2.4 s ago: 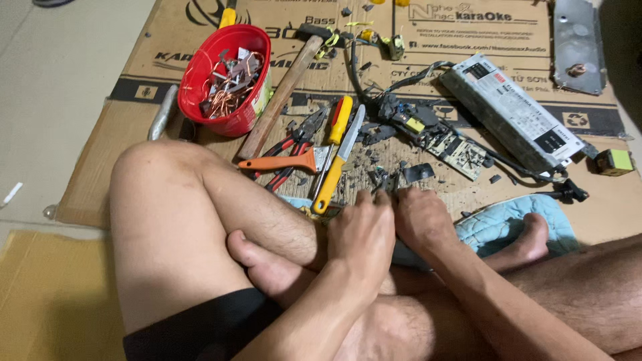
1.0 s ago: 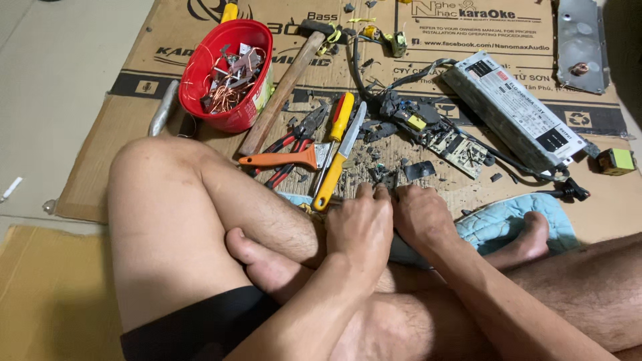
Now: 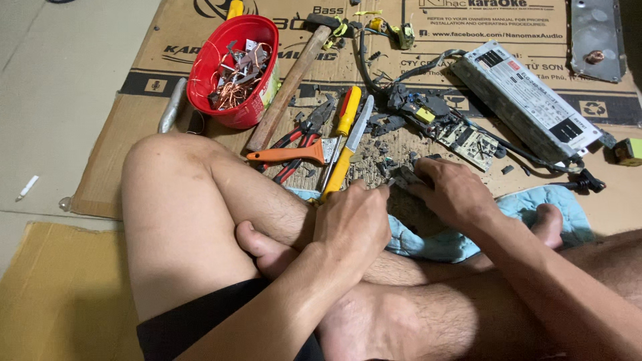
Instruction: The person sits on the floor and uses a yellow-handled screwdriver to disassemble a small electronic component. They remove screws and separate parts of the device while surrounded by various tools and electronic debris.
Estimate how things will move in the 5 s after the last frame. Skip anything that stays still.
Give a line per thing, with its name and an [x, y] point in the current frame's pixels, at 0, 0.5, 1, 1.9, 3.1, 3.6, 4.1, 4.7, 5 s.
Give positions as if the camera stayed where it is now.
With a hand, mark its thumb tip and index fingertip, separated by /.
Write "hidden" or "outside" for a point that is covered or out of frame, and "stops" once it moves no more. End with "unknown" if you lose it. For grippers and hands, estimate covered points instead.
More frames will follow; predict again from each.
small grey metal electronic component: [405, 178] [404, 182] [405, 181] [410, 173] [414, 173] [416, 177] [410, 173] [414, 173] [418, 169]
screwdriver with amber-yellow handle: [359, 195] [361, 198] [359, 197] [361, 191] [365, 182] [362, 188] [360, 194] hidden hidden
left hand: [371, 211]/[384, 193] [375, 216]/[386, 204] [373, 219]/[380, 201] [372, 209]/[378, 187] [368, 196]/[388, 180] [379, 198]/[393, 192] [387, 204]/[406, 194] [392, 209]/[398, 212] [389, 200]/[394, 204]
right hand: [414, 186]/[417, 181] [409, 189]/[412, 179] [410, 188]/[414, 184] [413, 180]/[425, 179] [427, 191]/[429, 183] [429, 194]/[431, 187] [426, 192]/[429, 183] stops

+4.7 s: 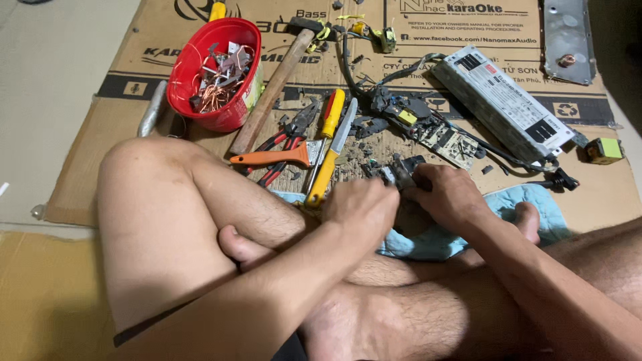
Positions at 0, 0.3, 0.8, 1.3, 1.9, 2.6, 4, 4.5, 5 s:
small grey metal electronic component: [398, 174] [402, 171] [400, 172] [398, 169] [405, 166] [414, 168] [403, 163] [409, 161] [411, 160]
left hand: [377, 211]/[383, 214] [374, 202]/[379, 206] [394, 200]/[393, 204] [400, 197]/[404, 193] [391, 176]/[395, 190] [393, 182]/[394, 191] [404, 183]/[399, 185] [413, 174]/[405, 180] [412, 171]/[406, 178]
right hand: [409, 191]/[415, 185] [409, 190]/[414, 185] [405, 189]/[411, 189] [404, 185]/[410, 185] [401, 185]/[407, 184] [402, 183]/[404, 181] [394, 184]/[395, 189] [393, 178]/[398, 183] [392, 181]/[397, 183]

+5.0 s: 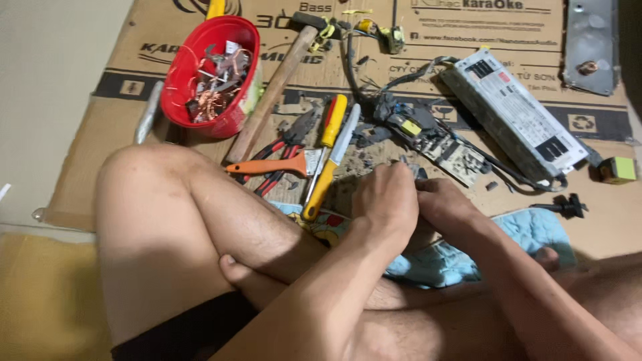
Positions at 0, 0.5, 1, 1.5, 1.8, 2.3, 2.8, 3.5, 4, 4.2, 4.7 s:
left hand: [411, 192]/[406, 196] [408, 191]/[401, 196] [413, 194]/[404, 193] [418, 189]/[407, 190] [419, 200]/[409, 203] [413, 197]/[403, 204] [422, 197]/[415, 209] [424, 192]/[416, 202] [421, 200]/[409, 203] [422, 205]/[415, 221] [339, 171]/[344, 181]
right hand: [392, 195]/[398, 194] [396, 195]/[401, 193] [395, 196]/[396, 199] [391, 194]/[396, 198] [397, 189]/[402, 191] [398, 192]/[401, 194] [389, 201]/[394, 199] [397, 196]/[398, 199] [390, 203]/[394, 204] [392, 195]/[396, 198] [427, 180]/[428, 191]

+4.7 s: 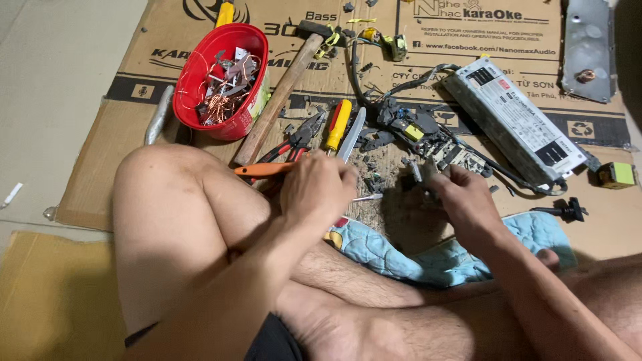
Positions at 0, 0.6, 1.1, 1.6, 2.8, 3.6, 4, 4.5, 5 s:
small grey metal electronic component: [426, 175] [435, 200] [441, 193] [431, 182] [444, 181] [445, 181] [446, 183] [445, 187] [443, 188]
yellow-handled knife: [351, 135] [375, 167] [394, 192] [378, 180] [383, 199] [387, 190] stops
left hand: [345, 171]/[350, 181] [360, 150]/[361, 126] [393, 184]/[393, 180] [409, 174]/[391, 171] [425, 190]/[402, 194] [427, 189]/[404, 183] [425, 186]/[404, 180] [423, 191]/[405, 181] [419, 191]/[402, 185]
right hand: [431, 183]/[432, 193] [443, 192]/[441, 195] [439, 183]/[426, 187] [439, 164]/[405, 167] [455, 152]/[429, 160] [450, 156]/[425, 165] [452, 156]/[427, 164] [450, 157]/[425, 166] [448, 161]/[426, 169]

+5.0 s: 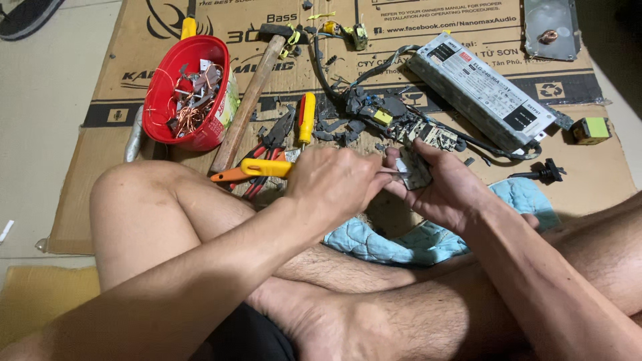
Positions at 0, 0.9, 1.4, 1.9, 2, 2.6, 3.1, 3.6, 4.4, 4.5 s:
left hand: [384, 172]/[369, 168] [380, 175]/[368, 171] [387, 184]/[372, 178] [393, 181]/[375, 179] [385, 171]/[367, 169] [385, 173]/[366, 172] [386, 178]/[366, 179] [389, 179]/[370, 181] [391, 182]/[372, 180] [385, 177]/[367, 178]

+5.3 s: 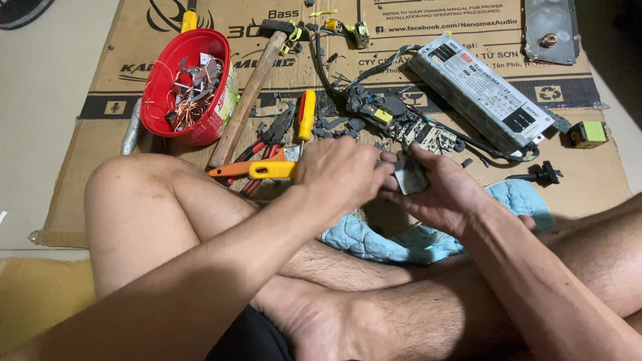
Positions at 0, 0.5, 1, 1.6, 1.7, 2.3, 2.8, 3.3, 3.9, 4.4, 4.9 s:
small grey metal electronic component: [410, 174] [414, 172] [419, 169] [418, 164] [419, 164] [417, 163] [415, 165] [389, 162] [389, 157] [391, 159] [385, 162]
yellow-handled knife: [323, 169] [329, 171] [334, 182] [336, 179] [339, 171] [331, 180] [317, 184] [303, 185] [314, 175] stops
left hand: [384, 164]/[366, 166] [387, 171]/[366, 179] [399, 178]/[383, 187] [395, 179]/[381, 188] [396, 165]/[381, 174] [393, 175]/[375, 172] [369, 174]/[352, 171] [338, 180]/[338, 174] [364, 164]/[353, 174] [362, 179]/[354, 185] [359, 170]/[350, 182]
right hand: [412, 142]/[385, 154] [413, 144]/[390, 156] [422, 144]/[395, 154] [424, 141]/[402, 149] [425, 141]/[404, 149] [433, 138]/[413, 143] [415, 136]/[412, 145] [400, 171]/[408, 166] [389, 169]/[393, 177] [402, 170]/[405, 177] [375, 181]/[376, 189]

